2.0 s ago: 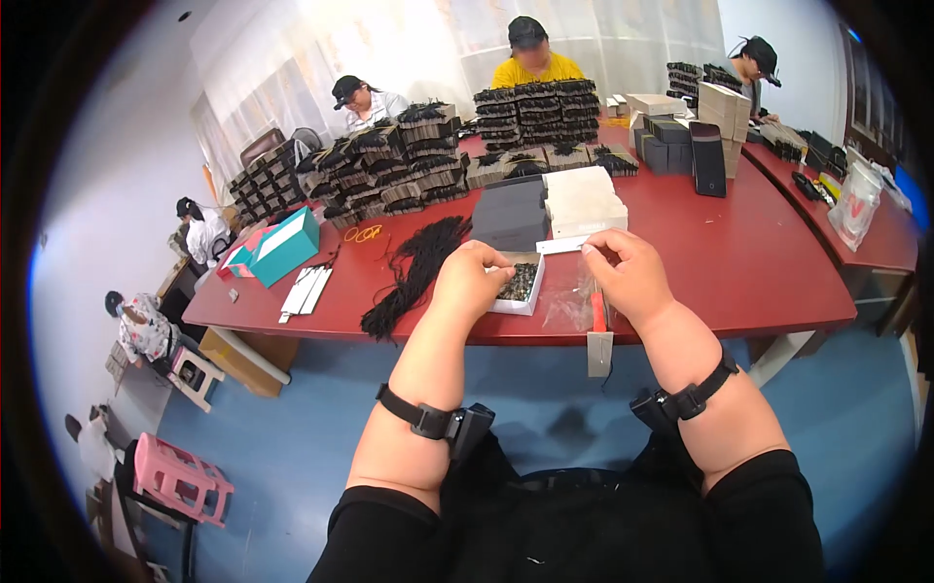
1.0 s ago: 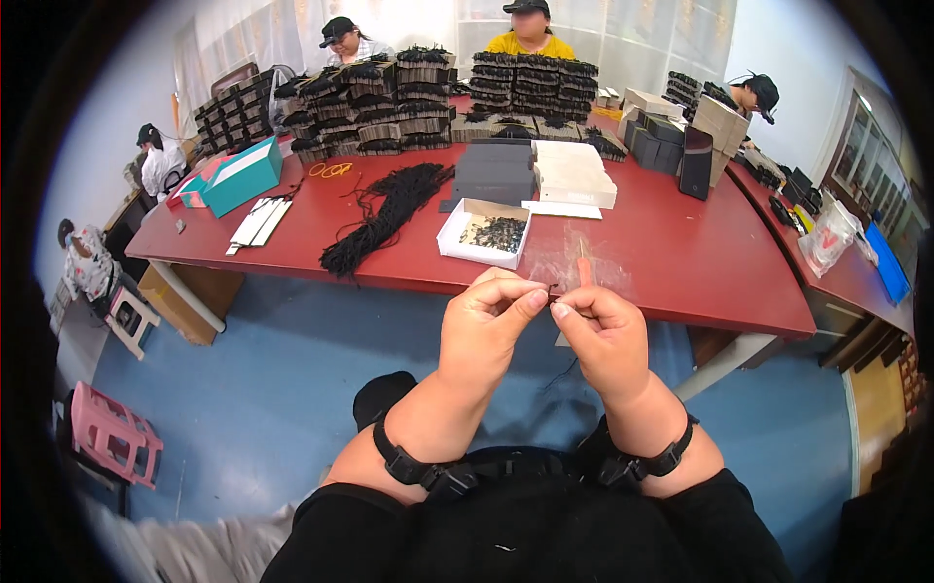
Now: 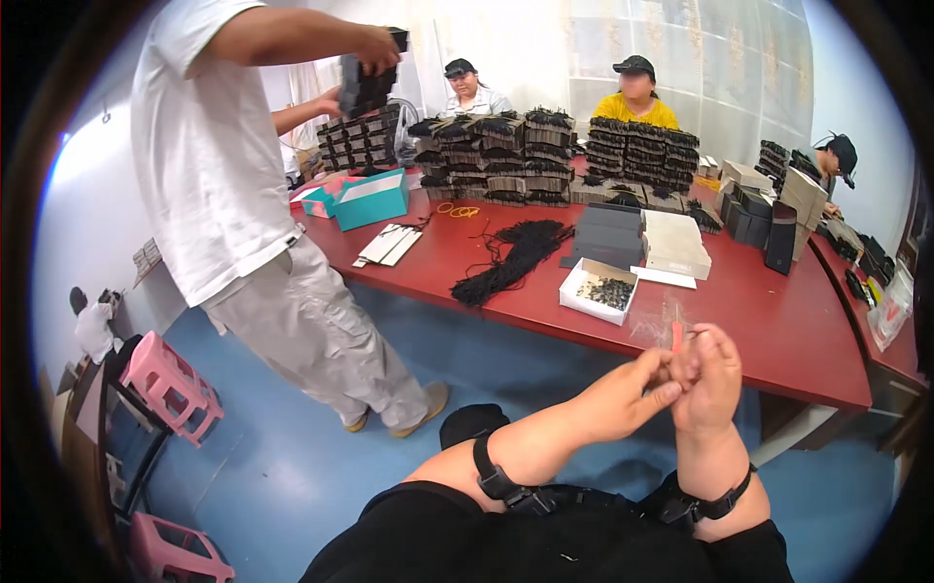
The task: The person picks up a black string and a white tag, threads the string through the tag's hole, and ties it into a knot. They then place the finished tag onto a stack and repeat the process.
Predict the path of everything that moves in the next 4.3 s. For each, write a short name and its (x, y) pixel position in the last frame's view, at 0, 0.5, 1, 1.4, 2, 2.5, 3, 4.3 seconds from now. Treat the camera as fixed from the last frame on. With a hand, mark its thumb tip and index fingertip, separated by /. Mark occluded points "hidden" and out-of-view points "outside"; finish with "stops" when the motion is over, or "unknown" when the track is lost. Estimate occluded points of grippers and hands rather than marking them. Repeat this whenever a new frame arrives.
black string: (690, 338) (738, 332) (659, 382) (656, 415) (655, 372) (653, 373) (647, 383) (638, 330)
small black string fastener: hidden hidden hidden hidden (652, 367) (649, 373) (648, 382) (637, 326)
left hand: (675, 384)/(675, 372) (610, 358)/(609, 352) (648, 385)/(650, 361) (632, 378)/(629, 356) (649, 378)/(652, 358) (647, 375)/(645, 379) (631, 374)/(628, 369) (646, 339)/(637, 336)
right hand: (705, 334)/(694, 325) (745, 335)/(738, 329) (670, 366)/(659, 362) (662, 365)/(655, 361) (661, 376)/(655, 367) (660, 378)/(655, 372) (652, 384)/(650, 384) (648, 344)/(633, 333)

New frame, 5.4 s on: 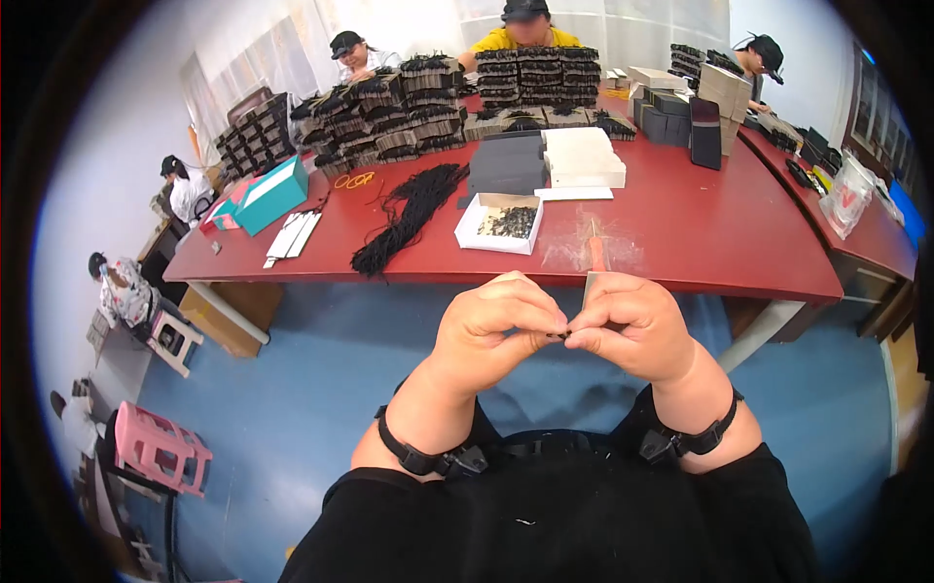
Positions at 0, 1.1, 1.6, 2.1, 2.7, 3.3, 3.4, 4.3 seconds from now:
white paper tag: (591, 287) (591, 287) (591, 287) (591, 287) (597, 299) (564, 335) (556, 354) hidden
black string: (563, 335) (574, 289) (566, 292) (571, 300) (546, 324) (544, 334) (551, 328) (583, 323)
small black string fastener: (563, 335) (574, 289) (561, 293) hidden hidden hidden hidden hidden
left hand: (560, 341)/(558, 330) (571, 308)/(564, 290) (549, 296)/(547, 289) (516, 285)/(517, 288) (526, 336)/(521, 336) (517, 361)/(513, 360) (522, 370)/(517, 368) (540, 347)/(534, 347)
right hand: (571, 344)/(575, 335) (580, 288)/(575, 292) (579, 294)/(578, 293) (631, 288)/(631, 267) (608, 313)/(608, 305) (571, 344)/(569, 333) (562, 357)/(559, 338) (601, 322)/(585, 316)

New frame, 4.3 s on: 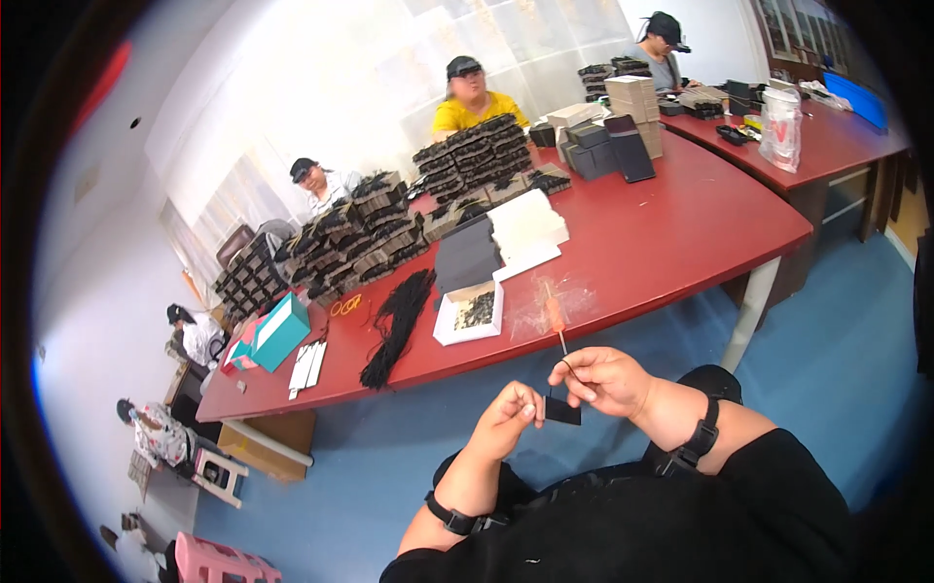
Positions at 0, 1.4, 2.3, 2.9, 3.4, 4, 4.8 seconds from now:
white paper tag: hidden (522, 370) (317, 352) (309, 365) stops
black string: (568, 373) (570, 307) (320, 334) (320, 334) (320, 334) (320, 334) hidden
left hand: (534, 407)/(530, 408) (545, 386)/(533, 371) (334, 356)/(314, 348) (375, 342)/(369, 334) (378, 343)/(370, 340) (431, 309)/(427, 294) (414, 292)/(411, 287)
right hand: (577, 369)/(560, 369) (579, 286)/(578, 285) (589, 278)/(587, 274) (583, 275)/(581, 270) (553, 273)/(551, 261) (599, 265)/(596, 246) (590, 274)/(585, 253)

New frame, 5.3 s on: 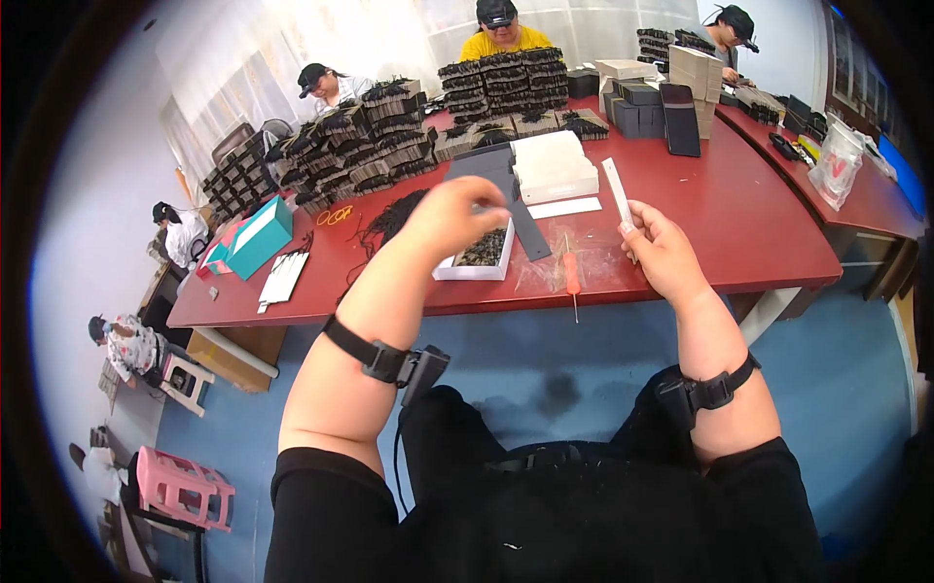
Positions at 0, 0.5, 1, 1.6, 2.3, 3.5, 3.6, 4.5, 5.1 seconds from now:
white paper tag: (617, 194) (615, 194) (627, 211) (619, 342) (592, 355) (572, 319) stops
black paper tag: (528, 232) (532, 244) (507, 355) (576, 349) (577, 342) (554, 325) (554, 325) hidden hidden
left hand: (493, 216)/(496, 206) (515, 233)/(530, 225) (526, 295)/(510, 302) (575, 346)/(576, 340) (575, 342)/(577, 336) (444, 399)/(440, 395) (434, 405)/(430, 401) (429, 317)/(433, 285) (447, 324)/(432, 290)
right hand: (621, 227)/(618, 210) (618, 228)/(614, 210) (624, 238)/(623, 227) (626, 342)/(632, 345) (599, 358)/(605, 358) (583, 341)/(586, 341) (588, 348)/(590, 346) (699, 256)/(696, 221) (695, 265)/(699, 230)

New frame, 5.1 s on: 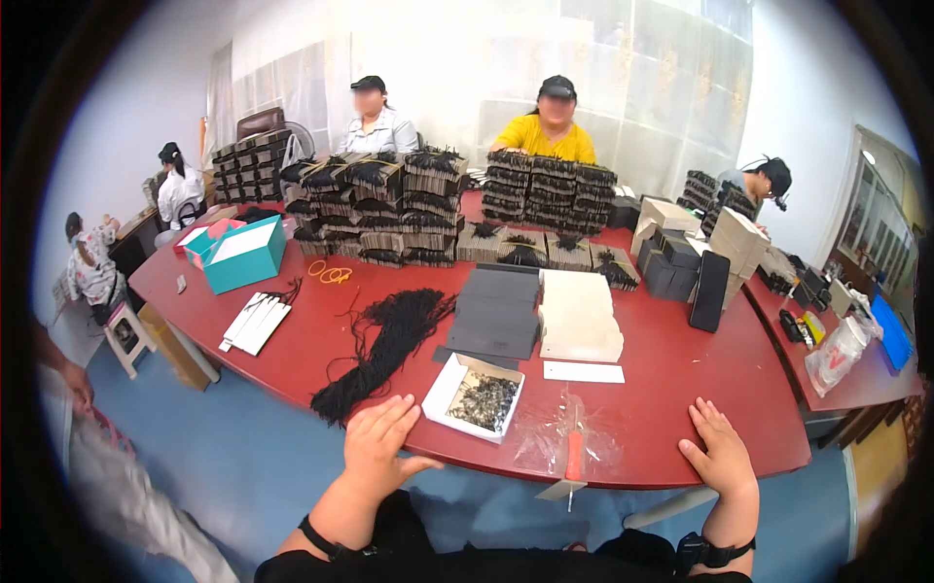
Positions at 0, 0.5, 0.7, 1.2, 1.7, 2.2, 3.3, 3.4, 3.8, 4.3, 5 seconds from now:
black string: hidden hidden hidden hidden hidden hidden hidden hidden (303, 350) (369, 413) (529, 522)
left hand: (423, 450)/(417, 414) (390, 445)/(400, 436) (399, 436)/(405, 429) (415, 432)/(415, 421) (351, 402)/(342, 395) (385, 370)/(372, 336) (323, 345)/(314, 351) (323, 346)/(313, 355) (300, 342)/(299, 349) (250, 288)/(257, 284) (520, 538)/(522, 525)
right hand: (683, 445)/(695, 409) (684, 442)/(695, 411) (683, 434)/(691, 407) (691, 414)/(695, 395) (693, 420)/(697, 402) (701, 421)/(704, 403) (695, 427)/(699, 407) (696, 428)/(700, 407) (695, 427)/(699, 409) (703, 413)/(704, 398) (530, 531)/(522, 521)

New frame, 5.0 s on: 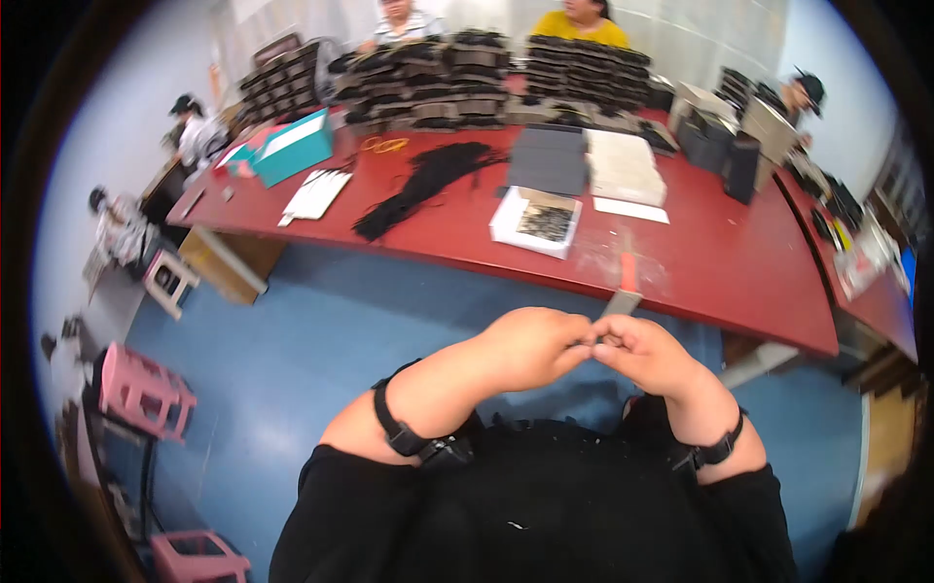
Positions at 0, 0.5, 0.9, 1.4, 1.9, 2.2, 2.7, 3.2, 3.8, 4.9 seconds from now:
black string: (595, 341) (644, 333) (667, 316) (659, 320) (648, 247) (633, 264) (635, 262) (638, 281) (624, 270) (633, 290)
small black string fastener: hidden hidden hidden hidden (567, 216) (617, 246) (629, 258) (627, 265) (619, 264) hidden
left hand: (588, 356)/(589, 344) (573, 273)/(568, 268) (539, 229)/(535, 225) (536, 235)/(531, 230) (556, 210)/(557, 211) (602, 246)/(604, 240) (615, 265)/(617, 252) (621, 276)/(622, 260) (616, 280)/(617, 267) (574, 285)/(573, 282)
right hand: (596, 352)/(588, 344) (639, 292)/(637, 301) (661, 256)/(659, 262) (655, 254)/(655, 262) (658, 255)/(658, 255) (636, 281)/(649, 285) (635, 275)/(647, 278) (629, 280)/(630, 278) (634, 276)/(619, 282) (711, 261)/(699, 254)

